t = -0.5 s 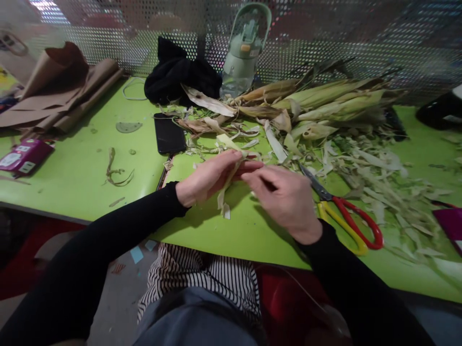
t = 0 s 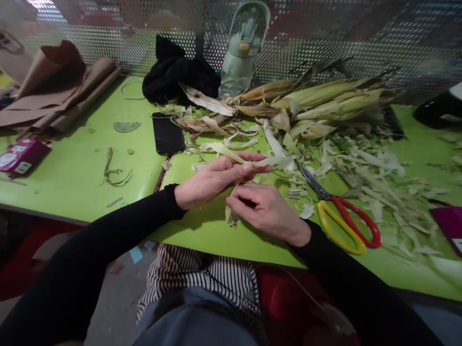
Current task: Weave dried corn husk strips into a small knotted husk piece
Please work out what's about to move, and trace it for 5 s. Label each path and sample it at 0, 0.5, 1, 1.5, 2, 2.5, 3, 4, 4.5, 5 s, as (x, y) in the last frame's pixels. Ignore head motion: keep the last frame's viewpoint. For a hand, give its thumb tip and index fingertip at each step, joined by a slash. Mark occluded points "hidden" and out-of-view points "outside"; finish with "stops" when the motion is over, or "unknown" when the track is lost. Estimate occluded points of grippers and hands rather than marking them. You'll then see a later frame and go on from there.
knotted pale corn husk strips: (245, 170) (250, 166) (248, 168) (256, 169) (254, 174) (253, 182) (260, 198) (252, 177) (252, 174) (248, 167)
left hand: (259, 161)/(266, 161) (251, 154)/(250, 175) (253, 154)/(245, 171) (271, 173)/(251, 180) (259, 167)/(255, 180) (258, 193)/(258, 208) (272, 211)/(266, 229) (252, 174)/(253, 184) (248, 164)/(258, 172) (249, 158)/(258, 162)
right hand: (227, 199)/(243, 215) (259, 162)/(262, 170) (249, 172)/(249, 179) (275, 172)/(285, 195) (258, 169)/(255, 178) (244, 175)/(245, 180) (245, 172)/(247, 179) (254, 176)/(259, 183) (258, 172)/(266, 184) (239, 184)/(248, 192)

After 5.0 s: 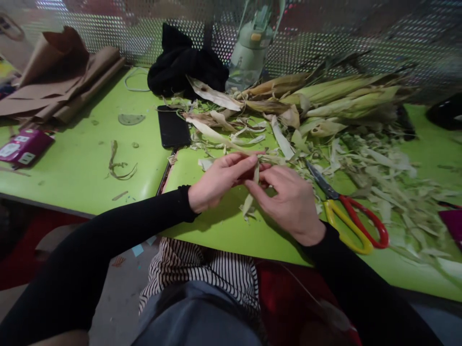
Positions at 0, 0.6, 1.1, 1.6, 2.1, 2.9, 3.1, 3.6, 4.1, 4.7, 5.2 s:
knotted pale corn husk strips: (258, 163) (264, 168) (261, 168) (267, 172) (270, 177) (265, 177) (267, 174) (266, 174) (261, 169) (266, 174) (266, 170)
left hand: (260, 154)/(268, 158) (273, 169)/(261, 172) (262, 173)/(262, 172) (269, 170)/(265, 175) (275, 178)/(264, 180) (273, 176)/(260, 171) (268, 177)/(262, 171) (269, 168)/(259, 168) (257, 159)/(249, 161) (260, 178)/(258, 172) (268, 172)/(264, 169)
right hand: (248, 181)/(257, 189) (260, 185)/(280, 208) (250, 194)/(260, 209) (270, 169)/(266, 172) (271, 168)/(272, 183) (262, 179)/(266, 193) (268, 176)/(274, 188) (265, 176)/(275, 194) (262, 177)/(268, 185) (277, 173)/(275, 178) (272, 167)/(271, 167)

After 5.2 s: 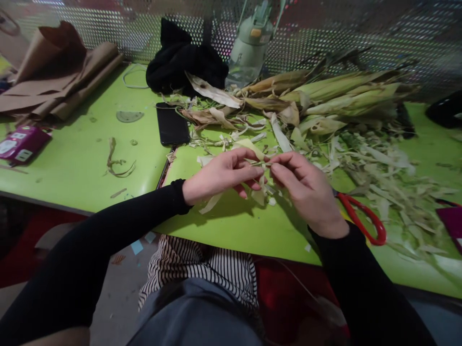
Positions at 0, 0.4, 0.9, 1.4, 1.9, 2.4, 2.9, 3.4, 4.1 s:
knotted pale corn husk strips: (264, 167) (263, 167) (262, 169) (266, 172) (262, 174) (263, 182) (266, 172) (262, 173) (263, 167)
left hand: (266, 169)/(262, 166) (261, 165)/(255, 165) (262, 168)/(256, 162) (262, 174)/(265, 164) (262, 172)/(257, 172) (277, 193)/(264, 191) (266, 163)/(260, 172) (263, 164)/(252, 172) (266, 169)/(261, 161)
right hand: (271, 164)/(269, 164) (265, 170)/(266, 175) (260, 169)/(265, 174) (273, 167)/(273, 168) (264, 173)/(263, 174) (258, 170)/(260, 174) (266, 177)/(270, 181) (235, 197)/(236, 209) (268, 167)/(270, 172)

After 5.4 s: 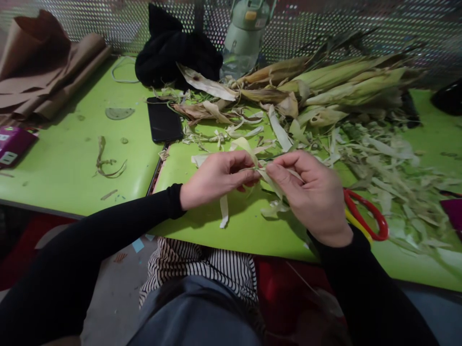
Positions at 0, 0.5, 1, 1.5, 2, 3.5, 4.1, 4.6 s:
knotted pale corn husk strips: (261, 170) (258, 164) (257, 170) (262, 168) (265, 179) (260, 166) (264, 174) (265, 172)
left hand: (263, 173)/(251, 180) (269, 163)/(247, 169) (255, 169)/(253, 173) (259, 173)/(261, 172) (269, 185)/(266, 190) (259, 170)/(267, 166) (265, 176)/(274, 173) (275, 175)/(272, 166)
right hand: (264, 166)/(271, 174) (258, 172)/(261, 170) (257, 181)/(262, 193) (269, 166)/(269, 167) (257, 164)/(259, 167) (251, 188)/(255, 201) (267, 170)/(268, 168) (260, 180)/(263, 169)

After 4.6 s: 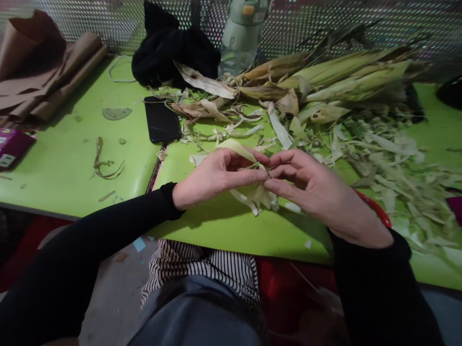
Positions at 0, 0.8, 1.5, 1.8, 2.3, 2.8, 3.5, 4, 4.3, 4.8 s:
left hand: (274, 175)/(271, 165) (279, 185)/(268, 175) (279, 192)/(262, 191) (287, 190)/(260, 183) (268, 168)/(264, 177) (268, 173)/(268, 183) (262, 160)/(252, 177) (272, 166)/(269, 171) (261, 153)/(261, 165) (262, 154)/(259, 165)
right hand: (259, 179)/(263, 168) (262, 175)/(268, 177) (267, 173)/(269, 177) (273, 171)/(276, 177) (266, 177)/(276, 169) (272, 173)/(281, 177) (273, 174)/(279, 183) (269, 176)/(275, 181) (281, 164)/(269, 181) (263, 165)/(266, 173)

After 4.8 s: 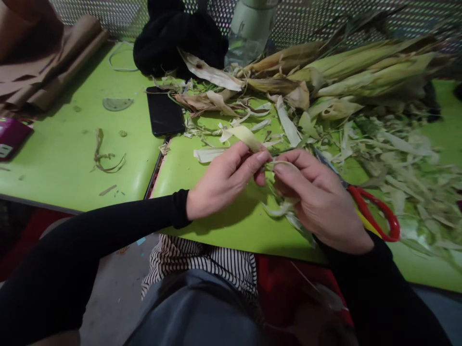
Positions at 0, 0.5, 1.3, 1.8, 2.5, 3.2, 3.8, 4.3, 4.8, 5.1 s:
knotted pale corn husk strips: (270, 165) (270, 168) (270, 170) (270, 165) (236, 148) (254, 145) (261, 150) (254, 155) (251, 153) (245, 153)
left hand: (273, 151)/(268, 162) (272, 144)/(270, 161) (272, 151)/(273, 156) (269, 148)/(277, 153) (252, 122)/(258, 120) (253, 141)/(257, 142) (263, 145)/(269, 144) (258, 143)/(264, 142) (257, 135)/(260, 138) (257, 143)/(262, 141)
right hand: (273, 162)/(274, 171) (279, 168)/(277, 172) (282, 166)/(281, 172) (283, 161)/(283, 168) (226, 169)/(237, 178) (270, 135)/(263, 147) (288, 137)/(279, 160) (265, 157)/(263, 173) (263, 153)/(256, 172) (235, 180)/(234, 193)

